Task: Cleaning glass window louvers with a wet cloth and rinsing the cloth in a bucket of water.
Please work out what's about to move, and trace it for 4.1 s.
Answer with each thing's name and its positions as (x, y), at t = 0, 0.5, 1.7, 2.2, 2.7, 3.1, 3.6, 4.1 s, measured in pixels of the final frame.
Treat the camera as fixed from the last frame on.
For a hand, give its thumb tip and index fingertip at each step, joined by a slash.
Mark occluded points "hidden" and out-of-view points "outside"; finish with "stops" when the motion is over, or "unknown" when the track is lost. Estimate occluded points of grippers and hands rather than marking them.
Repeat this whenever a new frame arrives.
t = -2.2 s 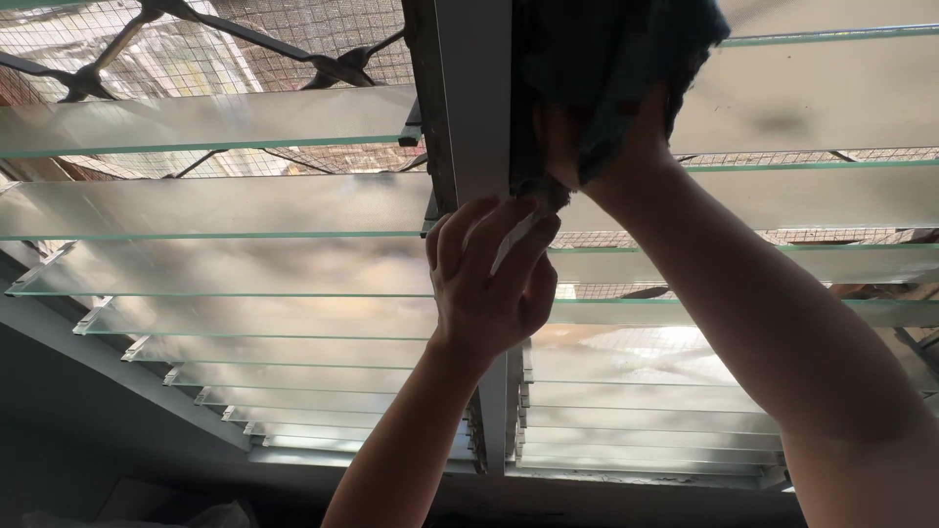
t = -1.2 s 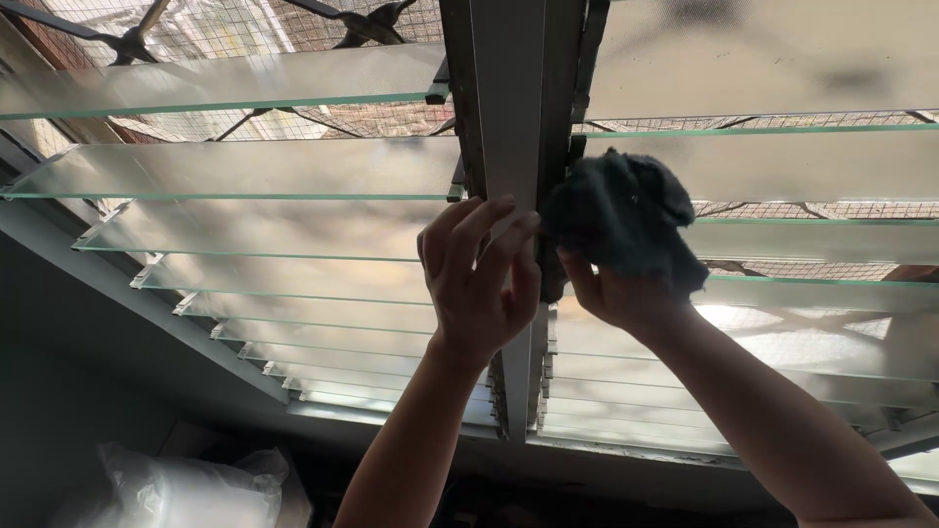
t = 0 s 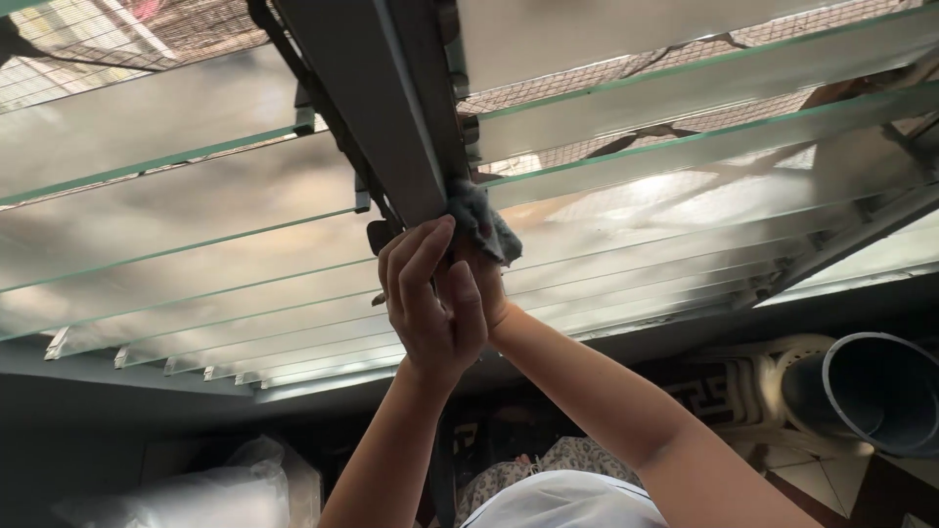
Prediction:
dark gray cleaning cloth: (481, 223) (650, 171) (876, 152) (625, 202) (699, 185) (788, 88) (938, 153) outside
left hand: (463, 260)/(450, 225) (656, 224)/(663, 189) (697, 232)/(712, 196) (684, 230)/(693, 192) (629, 222)/(635, 181) (658, 227)/(668, 187) (790, 230)/(815, 190) (849, 265)/(887, 226)
right hand: (450, 253)/(444, 245) (580, 184)/(596, 166) (853, 159)/(837, 151) (633, 189)/(626, 187) (738, 160)/(716, 150) (780, 80)/(835, 75) (893, 161)/(938, 148) (926, 202)/outside

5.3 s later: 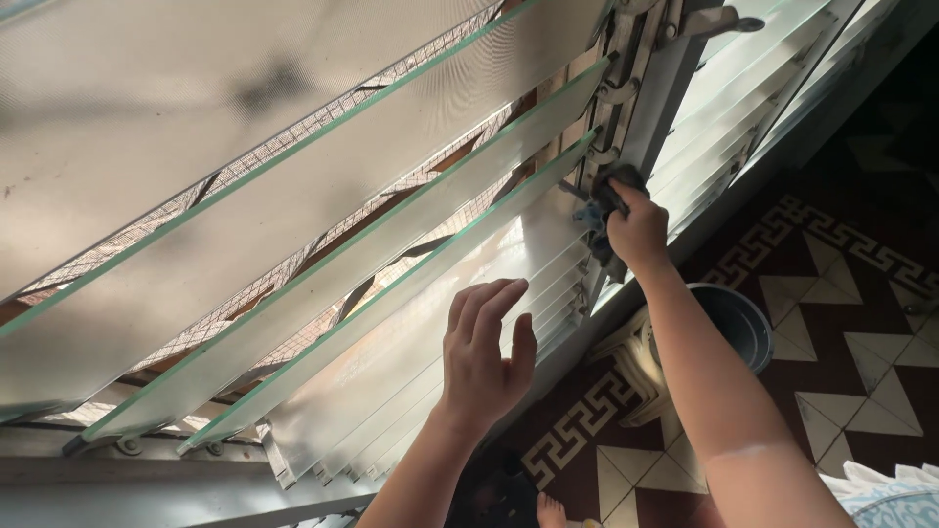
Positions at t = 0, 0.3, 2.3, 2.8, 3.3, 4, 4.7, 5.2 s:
dark gray cleaning cloth: (610, 202) (668, 105) outside hidden hidden (664, 91) (554, 203) (547, 215)
left hand: (529, 320)/(525, 287) (542, 324)/(542, 290) (533, 329)/(537, 295) (580, 1)/outside outside (557, 157)/(560, 88) (463, 304)/(458, 265) (492, 251)/(493, 210)
right hand: (624, 206)/(624, 179) (655, 119)/(675, 73) outside unknown

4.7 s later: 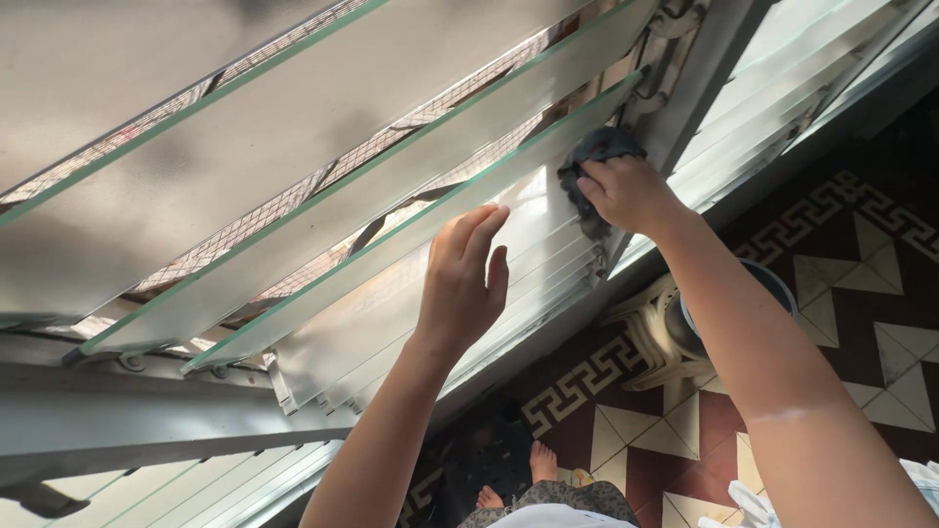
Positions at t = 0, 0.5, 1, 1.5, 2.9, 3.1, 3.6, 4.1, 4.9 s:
dark gray cleaning cloth: (597, 164) (587, 176) (588, 155) (602, 216) hidden (704, 13) (819, 23) (663, 130) (684, 201)
left hand: (503, 250)/(505, 208) (545, 195)/(555, 149) (560, 204)/(569, 162) (645, 101)/(658, 29) (634, 141)/(629, 82) (636, 127)/(628, 65) (613, 91)/(601, 25) (651, 119)/(664, 49) (708, 120)/(745, 61)
right hand: (583, 181)/(581, 162) (587, 159)/(572, 146) (605, 118)/(590, 110) (603, 116)/(586, 120) unknown

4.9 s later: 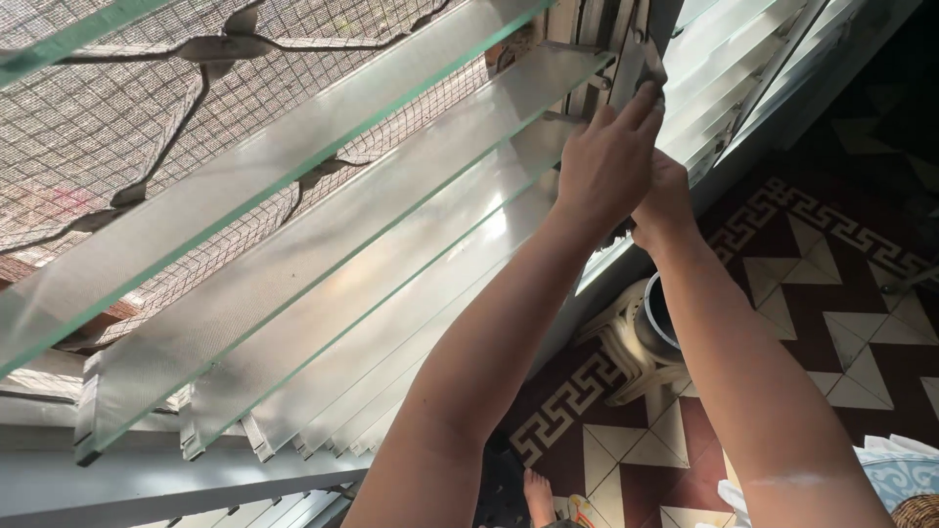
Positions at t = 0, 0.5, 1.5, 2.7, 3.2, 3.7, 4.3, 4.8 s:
dark gray cleaning cloth: (628, 223) (564, 207) (488, 267) (274, 439) (260, 429) (268, 423) (294, 362) (295, 362)
left hand: (640, 147)/(664, 94) (530, 257)/(546, 220) (302, 421)/(289, 384) (169, 495)/(140, 464) (162, 492)/(134, 461) (175, 489)/(155, 451) (212, 459)/(177, 429) (285, 439)/(258, 404)
right hand: (610, 156)/(613, 148) (569, 190)/(573, 172) (447, 223)/(453, 207) (217, 418)/(218, 413) (214, 413)/(211, 410) (252, 371)/(234, 379) (276, 320)/(263, 329) (329, 300)/(324, 282)

